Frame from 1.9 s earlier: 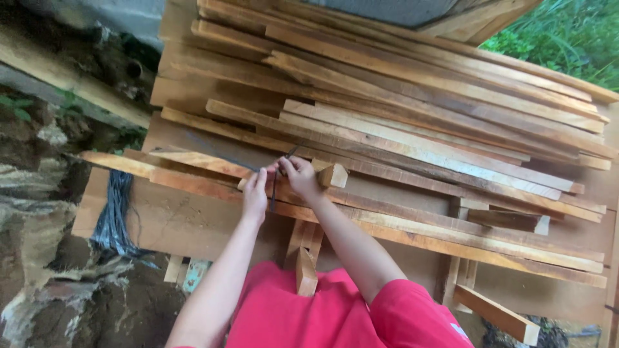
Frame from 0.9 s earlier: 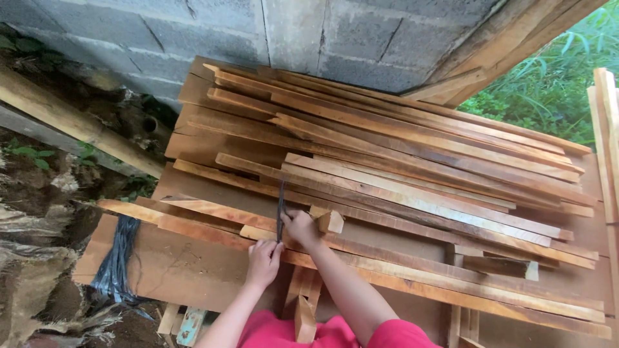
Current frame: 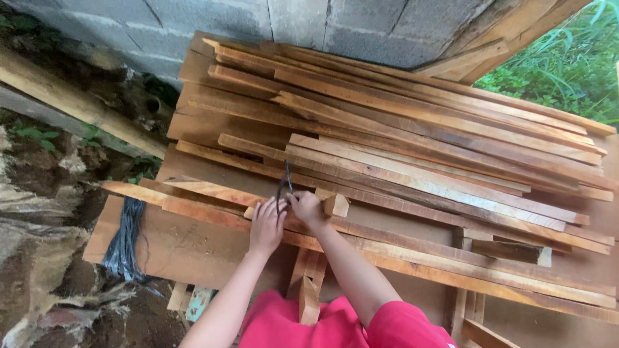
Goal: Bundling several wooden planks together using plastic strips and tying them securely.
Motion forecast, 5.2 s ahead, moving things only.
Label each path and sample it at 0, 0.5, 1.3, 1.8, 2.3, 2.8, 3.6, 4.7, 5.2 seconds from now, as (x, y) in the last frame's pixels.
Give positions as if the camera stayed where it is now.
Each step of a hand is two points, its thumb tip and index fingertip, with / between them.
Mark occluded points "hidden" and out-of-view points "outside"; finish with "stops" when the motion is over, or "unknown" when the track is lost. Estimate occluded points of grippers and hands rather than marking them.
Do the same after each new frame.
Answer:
dark plastic strip: (283, 193) (282, 205) (295, 206) (293, 205) (293, 204) (290, 201) (292, 201) (288, 195) (286, 199)
left hand: (286, 211)/(286, 203) (284, 211)/(287, 206) (296, 215)/(292, 227) (293, 212)/(290, 226) (294, 210)/(290, 224) (289, 209)/(288, 222) (291, 209)/(293, 219) (284, 191)/(287, 186) (284, 195)/(282, 194)
right hand: (286, 196)/(294, 207) (288, 195)/(290, 202) (291, 197)/(292, 198) (293, 195)/(297, 205) (286, 199)/(293, 207) (294, 194)/(294, 199) (300, 204)/(304, 208) (289, 187)/(286, 192) (288, 188)/(286, 190)

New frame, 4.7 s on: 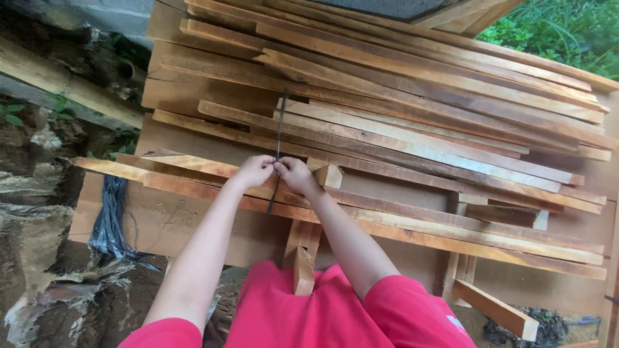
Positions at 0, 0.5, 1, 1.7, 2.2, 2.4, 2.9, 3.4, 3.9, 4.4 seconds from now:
dark plastic strip: (277, 172) (275, 176) (275, 179) (273, 172) (272, 172) (271, 178) (273, 177) (272, 175) (271, 178) (255, 173)
left hand: (272, 168)/(275, 162) (272, 172)/(270, 171) (276, 175)/(273, 176) (274, 158)/(268, 168) (274, 158)/(271, 161) (267, 151)/(266, 157) (261, 148)/(260, 154) (260, 144)/(261, 153) (272, 153)/(265, 142) (289, 220)/(272, 186)
right hand: (277, 164)/(275, 168) (276, 165)/(274, 166) (279, 171)/(275, 169) (279, 172)/(277, 171) (276, 174)/(277, 173) (279, 193)/(282, 190) (282, 185)/(283, 188) (288, 172)/(281, 172) (281, 193)/(285, 182) (290, 229)/(304, 197)

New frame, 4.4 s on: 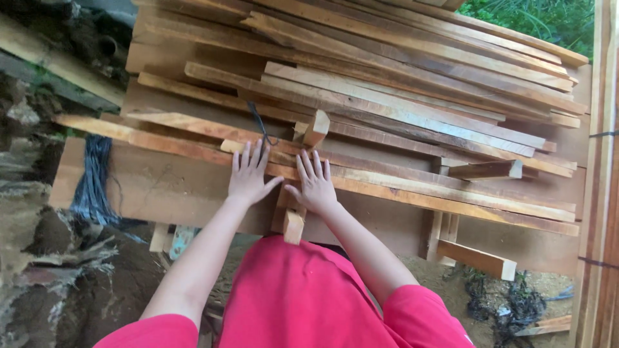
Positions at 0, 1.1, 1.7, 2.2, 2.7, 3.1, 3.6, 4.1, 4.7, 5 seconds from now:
dark plastic strip: hidden hidden hidden hidden (134, 172) (183, 155) (325, 177) (410, 191) (416, 201) (417, 198)
left hand: (285, 179)/(267, 148) (229, 179)/(233, 171) (95, 195)/(89, 190) (85, 189)/(93, 191) (102, 194)/(101, 191) (112, 202)/(109, 200) (280, 172)/(280, 165) (366, 184)/(367, 179) (373, 208)/(362, 173) (363, 215)/(365, 174)
right hand: (286, 188)/(299, 158) (274, 168)/(292, 150) (84, 200)/(92, 192) (85, 173)/(96, 170) (129, 177)/(130, 171) (182, 162)/(188, 162) (331, 182)/(318, 178) (414, 203)/(405, 194) (415, 203)/(408, 204) (420, 198)/(414, 192)

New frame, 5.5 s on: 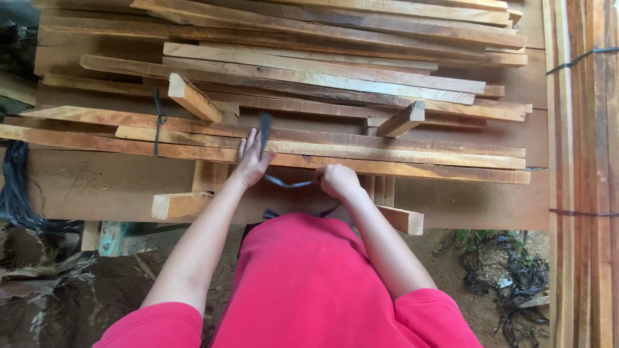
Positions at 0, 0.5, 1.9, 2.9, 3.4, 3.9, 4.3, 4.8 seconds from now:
dark plastic strip: (302, 184) (312, 212) (322, 136) (338, 144) (338, 145) (338, 129) stops
left hand: (278, 149)/(268, 127) (287, 157)/(272, 134) (333, 137)/(330, 135) (330, 138)/(337, 128) (331, 137)/(332, 134) (332, 123)/(330, 134) (330, 125)/(331, 136) (332, 128)/(329, 140)
right hand: (324, 177)/(317, 184) (340, 186)/(336, 187) (319, 189)/(320, 198) (328, 165)/(326, 183) (347, 120)/(337, 131) (336, 123)/(334, 122) (334, 121)/(330, 116) (342, 107)/(339, 103)

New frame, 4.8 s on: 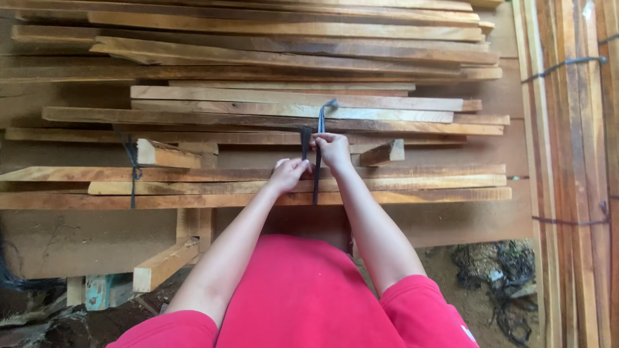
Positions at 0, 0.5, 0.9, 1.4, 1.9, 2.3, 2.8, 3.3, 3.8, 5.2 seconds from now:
dark plastic strip: (317, 159) (311, 160) (323, 165) (319, 158) (308, 150) (308, 154) (314, 161) (312, 162) (310, 165) (311, 167)
left hand: (310, 161)/(308, 173) (310, 160)/(310, 170) (302, 155)/(302, 157) (302, 157)/(299, 159) (312, 155)/(307, 158) (310, 149)/(308, 156) (314, 157)/(314, 158) (312, 162)/(308, 166) stops
right hand: (317, 140)/(314, 135) (311, 176)/(314, 171) (321, 170)/(315, 172) (318, 157)/(316, 156) (309, 163)/(306, 162) (308, 162)/(304, 166) (316, 154)/(313, 161) (319, 165)/(314, 162) (310, 178)/(307, 179) (312, 183)/(311, 191)

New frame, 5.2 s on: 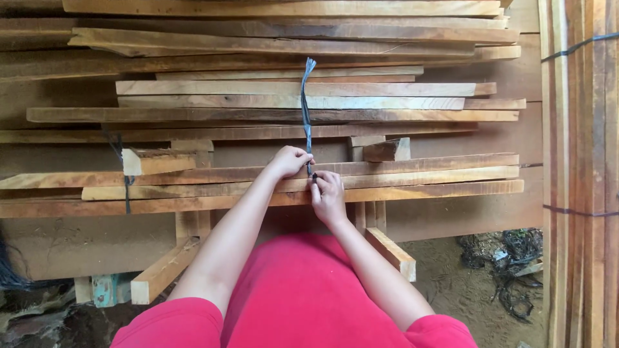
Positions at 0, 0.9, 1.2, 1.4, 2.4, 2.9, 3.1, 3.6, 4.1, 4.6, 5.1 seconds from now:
dark plastic strip: (310, 164) (312, 154) (311, 159) (310, 162) (315, 148) (314, 149) (314, 161) (318, 159) (317, 156) (316, 147) (319, 149)
left hand: (313, 158)/(311, 164) (306, 161)/(303, 162) (312, 163)/(307, 160) (309, 160)/(310, 162) (314, 151)/(318, 155) (312, 153)/(317, 156) (315, 149)/(318, 152) (321, 148)/(326, 156) (313, 143)/(318, 149) (314, 153)/(319, 156) (320, 155)/(320, 157)
right hand: (311, 182)/(309, 191) (316, 140)/(314, 156) (312, 171)/(307, 179) (308, 182)/(306, 188) (320, 149)/(316, 166) (315, 151)/(311, 167) (313, 178)/(309, 186) (309, 181)/(309, 189) (324, 158)/(320, 174) (317, 139)/(313, 153) (323, 132)/(318, 143)

